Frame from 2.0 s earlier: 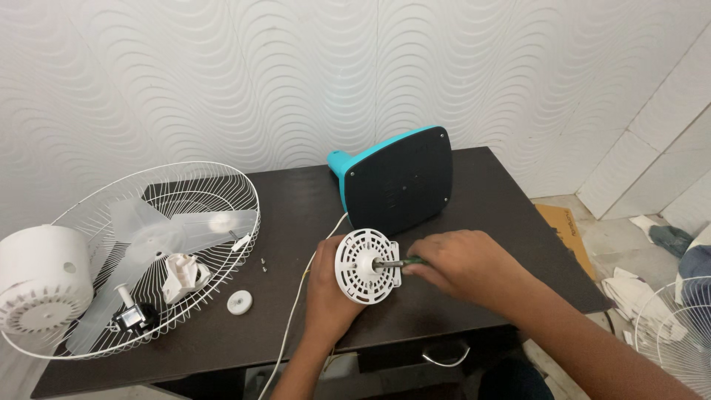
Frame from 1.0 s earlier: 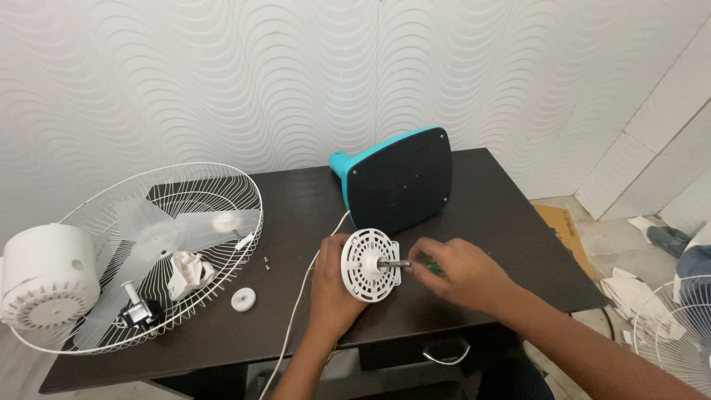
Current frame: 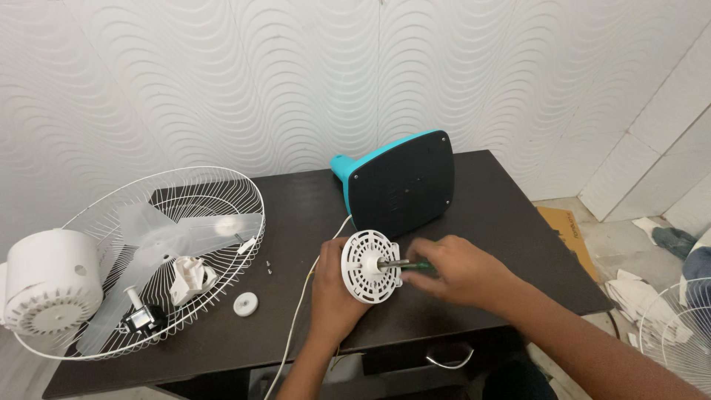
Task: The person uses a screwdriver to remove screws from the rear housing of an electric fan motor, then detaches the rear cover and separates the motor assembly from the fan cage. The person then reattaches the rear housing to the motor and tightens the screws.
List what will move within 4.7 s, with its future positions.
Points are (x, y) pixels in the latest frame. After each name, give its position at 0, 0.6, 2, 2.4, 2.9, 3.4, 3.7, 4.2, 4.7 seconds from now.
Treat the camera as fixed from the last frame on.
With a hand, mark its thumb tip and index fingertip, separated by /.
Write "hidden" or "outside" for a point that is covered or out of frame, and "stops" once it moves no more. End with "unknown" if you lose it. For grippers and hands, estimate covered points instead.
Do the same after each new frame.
green-handled screwdriver: (416, 266) (415, 265) (403, 267) (419, 266) (412, 265) (402, 264) (416, 256) (417, 252) (389, 256)
fan motor with white vented cover: (369, 267) (369, 268) (368, 270) (367, 271) (367, 268) (368, 272) (366, 271) (353, 266) (356, 268)
right hand: (410, 279)/(416, 266) (410, 281)/(413, 262) (409, 277)/(409, 265) (411, 272)/(410, 274) (407, 277)/(408, 266) (408, 277)/(402, 265) (418, 267)/(411, 256) (421, 265)/(416, 248) (412, 263)/(398, 256)

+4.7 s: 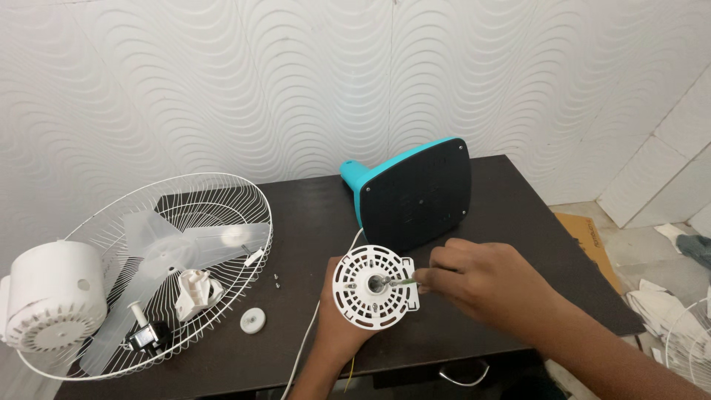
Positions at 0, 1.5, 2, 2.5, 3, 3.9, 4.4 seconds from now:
green-handled screwdriver: (412, 281) (465, 306) (479, 262) stops
fan motor with white vented cover: (373, 288) (391, 298) (395, 297) (406, 295) (407, 291) (438, 293) (441, 294)
left hand: (401, 307)/(366, 263) (411, 315)/(378, 279) (413, 313)/(385, 265) (421, 330)/(392, 254) (416, 327)/(380, 248) (408, 314)/(403, 264) (430, 344)/(414, 275)
right hand: (435, 287)/(420, 280) (442, 302)/(436, 297) (483, 277)/(467, 266) (482, 269)/(476, 259) (443, 345)/(451, 255) (460, 265)/(433, 271) (441, 244)/(444, 286)

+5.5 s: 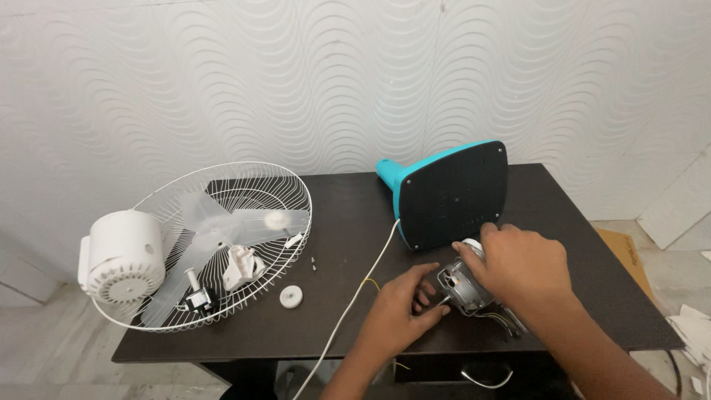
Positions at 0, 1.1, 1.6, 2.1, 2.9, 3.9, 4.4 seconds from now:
black gearbox with white knob: (200, 300) (208, 290) (209, 287) (208, 287) (322, 281) (420, 272) (413, 268)
left hand: (448, 312)/(438, 263) (209, 292)/(206, 282) (228, 293)/(215, 279) (216, 293)/(208, 275) (320, 305)/(309, 272) (432, 292)/(408, 257) (417, 284)/(403, 253)
right hand: (459, 248)/(495, 258) (449, 305)/(439, 262) (471, 320)/(439, 259) (470, 319)/(438, 257) (480, 313)/(443, 258) (464, 316)/(455, 253) (458, 309)/(450, 246)

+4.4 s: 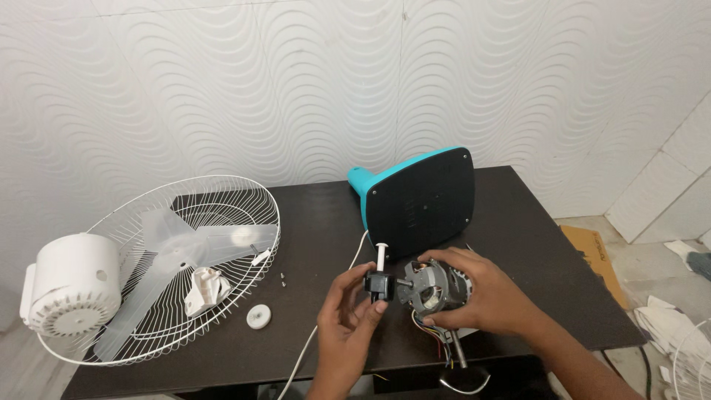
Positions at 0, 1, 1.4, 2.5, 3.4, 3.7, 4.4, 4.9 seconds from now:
fan motor with white vented cover: (438, 289) (444, 292) (448, 292) (454, 305) (451, 303) (453, 304) (451, 300) (453, 291)
black gearbox with white knob: (380, 284) (405, 287) (407, 287) (419, 305) (413, 307) (416, 305) (413, 301) (419, 286)
left hand: (384, 302)/(370, 269) (419, 308)/(411, 268) (414, 304)/(397, 269) (393, 334)/(419, 332) (411, 327)/(415, 287) (419, 323)/(417, 285) (414, 323)/(417, 287) (422, 330)/(401, 268)
right hand: (428, 324)/(419, 258) (432, 329)/(421, 263) (435, 332)/(421, 266) (441, 345)/(432, 279) (441, 343)/(428, 276) (440, 343)/(426, 277) (441, 340)/(426, 275) (439, 331)/(433, 260)

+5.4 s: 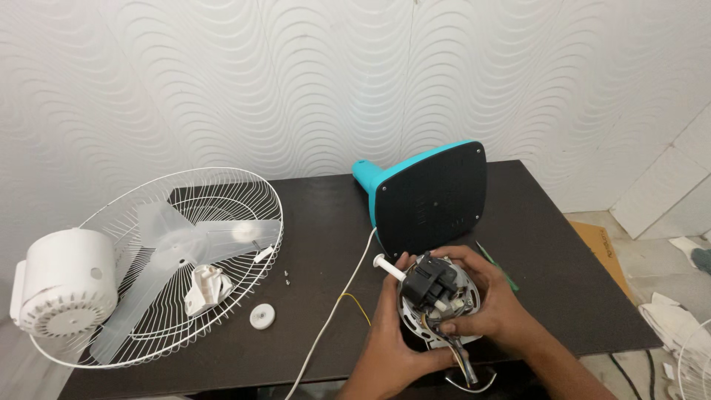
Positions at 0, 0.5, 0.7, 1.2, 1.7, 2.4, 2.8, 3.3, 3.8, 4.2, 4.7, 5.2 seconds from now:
fan motor with white vented cover: (444, 300) (443, 300) (427, 295) (441, 317) (446, 317) (449, 322) (424, 325) (413, 294) (410, 294) (414, 293) (439, 303) (444, 277)
black gearbox with white knob: (425, 282) (407, 301) (397, 299) (420, 322) (422, 324) (419, 323) (409, 318) (392, 297) (388, 296) (390, 297) (419, 312) (434, 289)
small metal screw: (288, 282) (288, 282) (288, 282) (288, 282) (288, 282) (288, 282) (288, 282) hidden hidden hidden (496, 285) (471, 272)
left hand: (459, 352)/(406, 257) (461, 346)/(421, 270) (451, 326)/(409, 260) (448, 333)/(420, 278) (455, 339)/(425, 275) (454, 337)/(423, 275) (453, 331)/(418, 268) (446, 321)/(398, 258) (440, 321)/(395, 257) (441, 321)/(394, 257) (472, 332)/(416, 272) (478, 304)/(415, 260)
right hand: (443, 330)/(432, 257) (437, 345)/(417, 272) (438, 345)/(421, 249) (412, 360)/(390, 297) (414, 363)/(418, 313) (410, 360)/(414, 308) (371, 333)/(382, 288) (293, 302)/(284, 299) (289, 300)/(283, 300) (280, 361)/(239, 333) (489, 286)/(489, 277) (480, 280)/(480, 283)

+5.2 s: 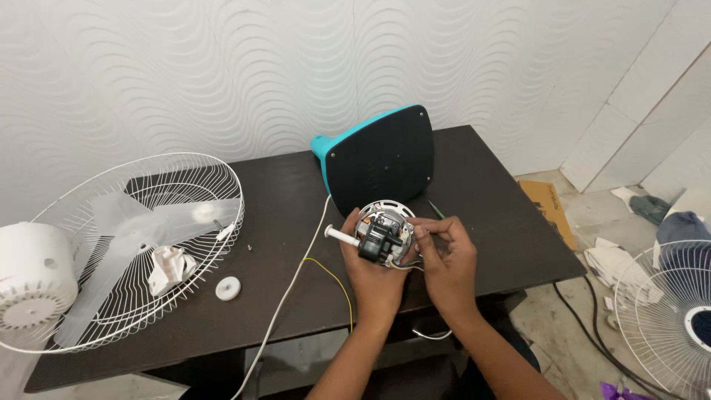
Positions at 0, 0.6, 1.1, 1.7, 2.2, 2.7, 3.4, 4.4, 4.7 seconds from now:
fan motor with white vented cover: (387, 229) (379, 249) (348, 274) (334, 255) (330, 251) (331, 249) (323, 257) (321, 260) (316, 263)
black gearbox with white knob: (378, 241) (388, 256) (365, 295) (359, 271) (362, 259) (363, 250) (356, 262) (354, 270) (351, 267)
left hand: (417, 250)/(359, 216) (396, 283)/(349, 228) (375, 295)/(333, 243) (362, 268)/(312, 235) (349, 292)/(310, 234) (349, 271)/(338, 219) (348, 277)/(346, 244) (345, 285)/(335, 256) (347, 287)/(333, 256)
right hand: (418, 227)/(419, 230) (412, 227)/(412, 231) (360, 242)/(364, 239) (377, 278)/(389, 276) (383, 260)/(388, 256) (384, 248)/(389, 244) (375, 267)/(374, 261) (383, 254)/(367, 257) (354, 296)/(353, 249)

